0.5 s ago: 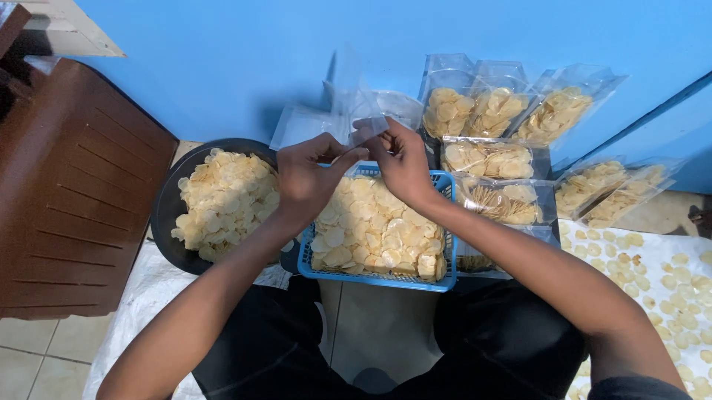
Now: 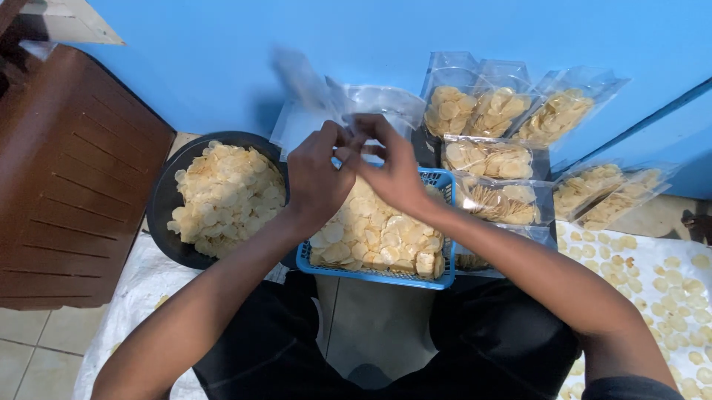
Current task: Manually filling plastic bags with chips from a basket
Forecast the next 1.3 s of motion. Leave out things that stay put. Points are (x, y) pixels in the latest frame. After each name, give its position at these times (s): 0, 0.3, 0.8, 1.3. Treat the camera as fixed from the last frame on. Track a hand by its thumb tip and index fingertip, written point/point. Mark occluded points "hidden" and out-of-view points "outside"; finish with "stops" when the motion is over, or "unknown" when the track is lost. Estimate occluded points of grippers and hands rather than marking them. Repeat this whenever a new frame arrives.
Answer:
empty clear plastic bag: (315, 93) (344, 87) (322, 81) (423, 125)
left hand: (342, 135)/(347, 143) (315, 123)/(315, 147) (372, 134)/(366, 151) (431, 202)/(422, 209)
right hand: (337, 153)/(348, 124) (378, 111)/(395, 111) (367, 116)/(367, 121) (399, 78)/(391, 53)

